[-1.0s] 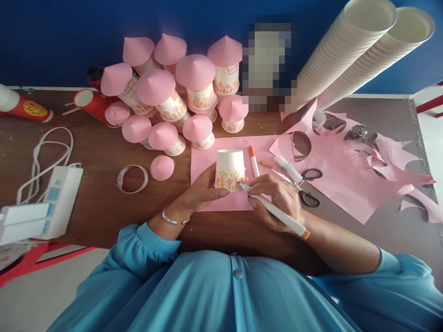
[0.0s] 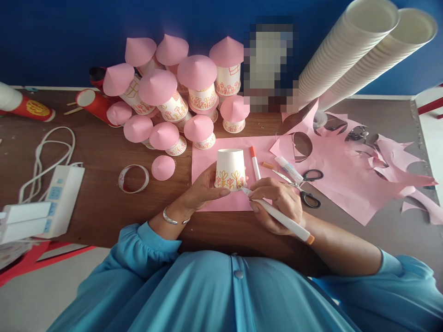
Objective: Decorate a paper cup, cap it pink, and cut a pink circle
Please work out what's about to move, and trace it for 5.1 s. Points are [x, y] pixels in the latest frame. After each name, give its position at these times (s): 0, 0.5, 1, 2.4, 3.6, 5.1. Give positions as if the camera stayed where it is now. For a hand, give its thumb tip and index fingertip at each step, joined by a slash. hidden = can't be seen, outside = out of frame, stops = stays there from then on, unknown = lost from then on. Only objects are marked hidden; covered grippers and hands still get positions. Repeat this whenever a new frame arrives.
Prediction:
left hand: [231, 193]/[235, 165] [233, 195]/[237, 167] [233, 194]/[236, 167] [237, 193]/[238, 169] [230, 191]/[240, 173] [234, 195]/[241, 176]
right hand: [254, 201]/[251, 202] [251, 198]/[250, 199] [251, 199]/[249, 201] [248, 209]/[247, 199] [250, 200]/[248, 197] [250, 202]/[248, 203]

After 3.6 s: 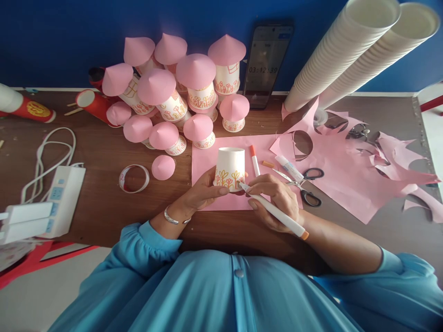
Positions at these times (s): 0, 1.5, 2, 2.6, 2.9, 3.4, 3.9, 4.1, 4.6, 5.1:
right hand: [250, 198]/[248, 196] [250, 201]/[248, 202] [250, 202]/[247, 201] [251, 207]/[248, 200] [249, 210]/[245, 201] [252, 205]/[249, 200] [250, 203]/[249, 204] [249, 202]/[248, 203] [251, 198]/[248, 197] [250, 201]/[247, 201]

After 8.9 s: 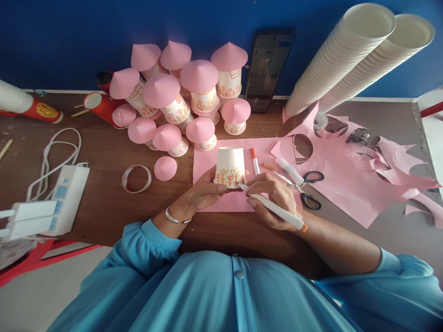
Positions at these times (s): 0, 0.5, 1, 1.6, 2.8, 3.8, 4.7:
left hand: [229, 187]/[239, 172] [229, 187]/[238, 171] [229, 187]/[237, 172] [230, 190]/[239, 171] [228, 188]/[235, 174] [236, 194]/[242, 170] [227, 188]/[240, 175]
right hand: [249, 198]/[248, 197] [251, 196]/[249, 194] [249, 199]/[248, 199] [250, 198]/[248, 198] [251, 202]/[248, 197] [250, 208]/[247, 201] [251, 201]/[247, 199]

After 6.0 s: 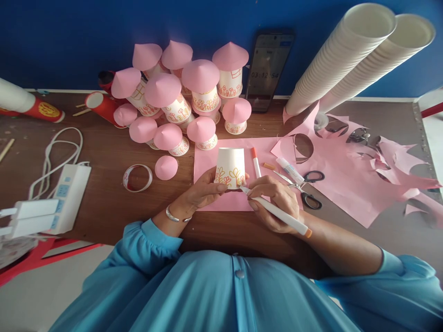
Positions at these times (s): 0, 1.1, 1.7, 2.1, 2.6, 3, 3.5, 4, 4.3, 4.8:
left hand: [228, 186]/[241, 174] [231, 190]/[240, 178] [227, 186]/[239, 172] [228, 186]/[237, 171] [234, 194]/[239, 169] [230, 187]/[237, 170] [233, 191]/[238, 168] [235, 194]/[237, 167] [239, 193]/[232, 160] [228, 186]/[236, 169]

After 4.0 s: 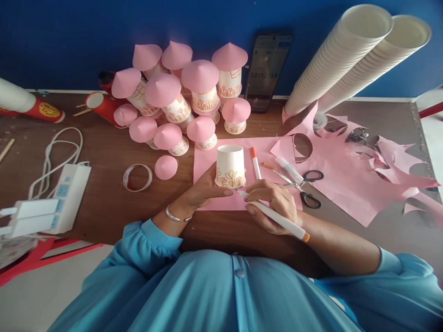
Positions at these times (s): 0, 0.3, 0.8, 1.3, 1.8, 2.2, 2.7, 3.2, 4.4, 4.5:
white marker with orange end: [275, 216] [276, 215] [278, 213] [274, 214] [274, 213] [274, 214] [276, 213] [271, 197] hidden hidden
left hand: [235, 193]/[237, 166] [239, 192]/[231, 160] [228, 185]/[236, 168] [230, 193]/[239, 172] [228, 186]/[240, 170] [228, 184]/[238, 170] [224, 182]/[236, 165] [225, 182]/[236, 169] [230, 187]/[239, 164] [230, 186]/[237, 162]
right hand: [248, 204]/[246, 202] [249, 203]/[246, 201] [252, 202]/[250, 200] [250, 205]/[246, 201] [249, 204]/[246, 201] [249, 206]/[246, 202] [254, 204]/[249, 197] [247, 193]/[250, 181] unknown

